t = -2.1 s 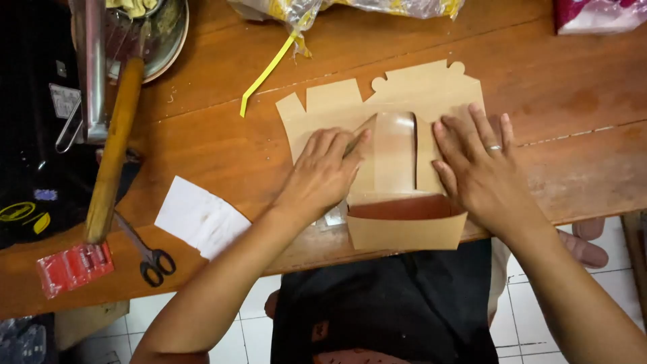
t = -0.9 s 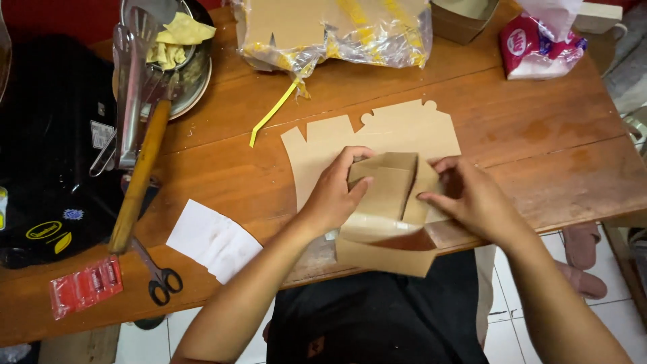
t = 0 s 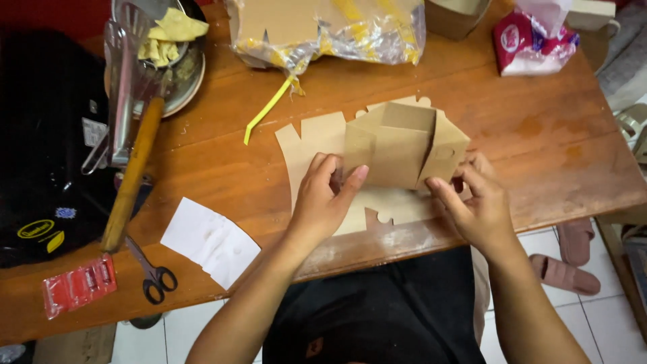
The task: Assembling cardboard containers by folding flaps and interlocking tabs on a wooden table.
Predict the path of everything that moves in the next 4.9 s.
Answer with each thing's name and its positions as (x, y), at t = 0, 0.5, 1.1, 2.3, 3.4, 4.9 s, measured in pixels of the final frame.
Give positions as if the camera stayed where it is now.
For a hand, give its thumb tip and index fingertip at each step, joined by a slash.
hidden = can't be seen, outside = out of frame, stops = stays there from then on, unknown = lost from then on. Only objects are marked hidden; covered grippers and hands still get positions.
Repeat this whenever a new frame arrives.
folded brown cardboard box: (404, 147) outside outside outside outside outside
stack of nested cardboard boxes: hidden outside outside outside (348, 1) outside
left hand: (365, 171)/(341, 184) outside outside outside outside outside
right hand: (432, 179)/(444, 183) (496, 22)/(493, 48) outside outside outside outside

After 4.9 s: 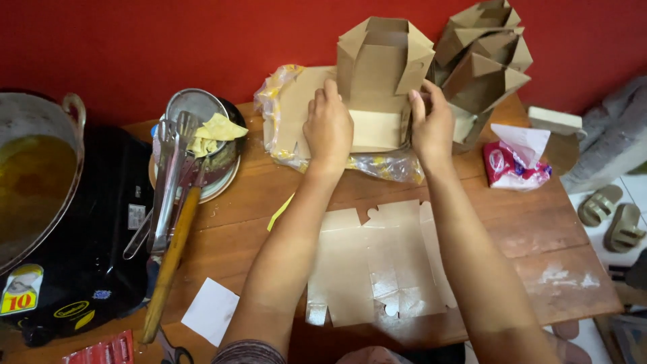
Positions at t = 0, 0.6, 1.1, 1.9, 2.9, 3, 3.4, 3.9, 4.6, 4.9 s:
stack of nested cardboard boxes: (384, 106) (515, 144) (531, 166) (414, 233) stops
die-cut brown cardboard box blank: (376, 265) (376, 265) (376, 265) (378, 252) stops
left hand: (338, 101)/(332, 88) (453, 195)/(432, 144) (487, 202)/(459, 175) (348, 331)/(347, 290) (342, 305)/(345, 296) (341, 312)/(344, 296) (324, 334)/(322, 301) (309, 326)/(312, 308) (312, 302)/(305, 289) (319, 298)/(291, 280)
right hand: (413, 92)/(422, 80) (513, 200)/(511, 189) (541, 184)/(542, 166) (359, 308)/(356, 283) (352, 298)/(350, 251) (351, 298)/(353, 247) (350, 301)/(346, 255) (348, 297)/(350, 290) (349, 291)/(352, 286) (335, 303)/(333, 296)

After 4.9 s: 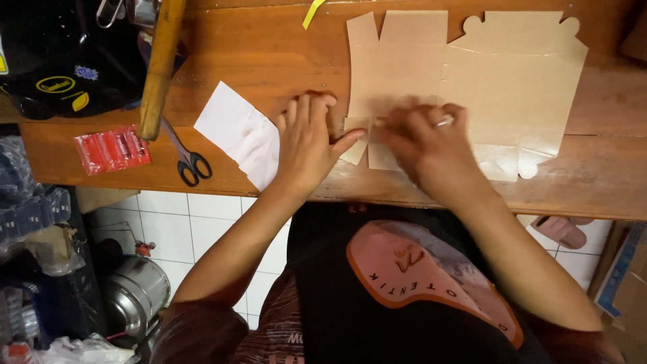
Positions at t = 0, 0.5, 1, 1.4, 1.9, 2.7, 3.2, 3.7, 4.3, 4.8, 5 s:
die-cut brown cardboard box blank: (461, 91) (457, 93) (460, 96) (460, 97) (464, 94) (460, 94) (457, 96) (460, 96) (460, 97) (454, 99) (450, 98)
left hand: (364, 136)/(332, 105) (340, 138)/(330, 107) (371, 63)/(357, 19) (363, 66)/(374, 43) (374, 48)/(378, 30) (387, 61)/(399, 50) (404, 98)/(410, 59) (440, 84)/(436, 57) (441, 69)/(461, 51) (408, 59)/(467, 34) (440, 70)/(465, 62)
right hand: (386, 146)/(385, 137) (373, 150)/(370, 150) (373, 151)/(360, 145) (375, 151)/(361, 145) (416, 95)/(404, 76) (429, 69)/(433, 53) (429, 73)/(419, 56) (472, 54)/(487, 27) (458, 78)/(463, 58) (519, 58)/outside (517, 60)/(554, 31)

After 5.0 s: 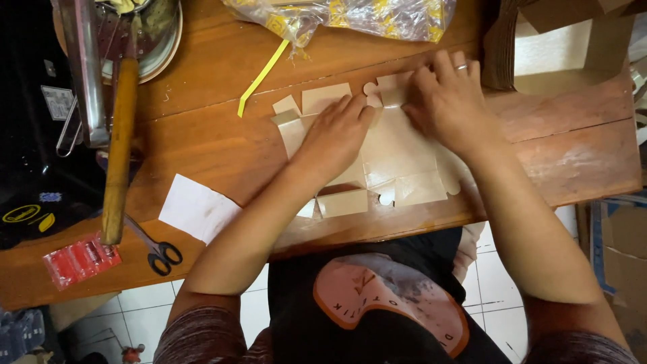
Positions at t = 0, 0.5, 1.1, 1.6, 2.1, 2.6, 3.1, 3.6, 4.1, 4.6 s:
left hand: (352, 128)/(368, 118) (368, 144)/(392, 113) (403, 144)/(399, 119) (402, 140)/(401, 118) (399, 145)/(402, 115) (380, 207)/(376, 194) (380, 190)/(374, 191) (366, 193)/(365, 187) (385, 204)/(373, 185) (391, 183)/(399, 181)
right hand: (409, 108)/(424, 84) (404, 138)/(407, 105) (460, 97)/(437, 64) (447, 120)/(445, 109) (455, 120)/(465, 95) (420, 186)/(423, 171) (390, 197)/(395, 193) (379, 180)/(381, 171) (384, 179)/(405, 144) (430, 210)/(427, 165)

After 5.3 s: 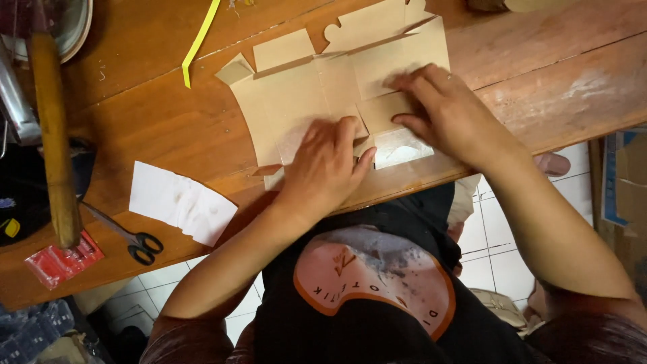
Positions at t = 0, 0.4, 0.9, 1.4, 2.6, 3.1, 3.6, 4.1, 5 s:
die-cut brown cardboard box blank: (342, 101) (337, 99) (341, 99) (340, 99) (339, 130) (366, 54) (342, 75) (345, 80) (344, 74)
left hand: (373, 151)/(358, 137) (398, 163)/(385, 128) (392, 129)/(401, 112) (405, 153)/(404, 136) (385, 174)/(395, 159) (322, 141)/(338, 136) (326, 169)/(320, 150) (323, 165)/(320, 144) (353, 159)/(354, 134)
right hand: (393, 120)/(390, 81) (402, 121)/(424, 56) (419, 153)/(431, 110) (428, 124)/(425, 116) (391, 89)/(384, 82) (452, 62)/(451, 59) (394, 160)/(385, 125) (387, 166)/(389, 138) (366, 143)/(358, 124)

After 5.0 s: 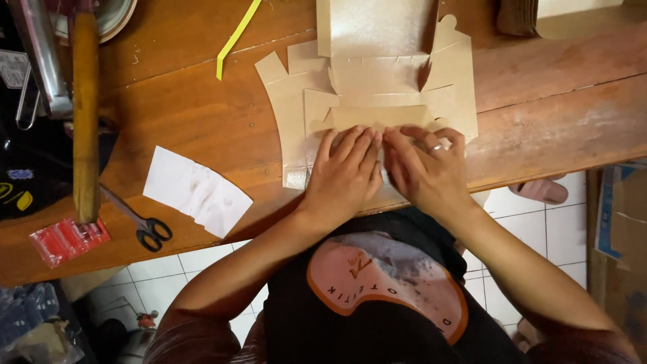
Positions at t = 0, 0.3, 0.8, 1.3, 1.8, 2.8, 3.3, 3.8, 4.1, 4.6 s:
die-cut brown cardboard box blank: (378, 81) (378, 79) (378, 82) (369, 117) (369, 122) (373, 91) (362, 84) (356, 82) (355, 83) (354, 88)
left hand: (377, 164)/(381, 140) (366, 161)/(365, 140) (320, 152)/(323, 145) (325, 208)/(343, 154) (340, 195)/(332, 159) (343, 135)/(313, 88) (362, 139)/(350, 105) (364, 128)/(334, 102) (353, 133)/(316, 95) (331, 160)/(277, 106)
right hand: (393, 149)/(388, 129) (426, 150)/(425, 126) (419, 142)/(418, 137) (438, 173)/(407, 141) (437, 198)/(417, 151) (400, 135)/(452, 90) (396, 135)/(423, 124) (370, 135)/(430, 71) (399, 124)/(462, 67) (434, 141)/(450, 137)

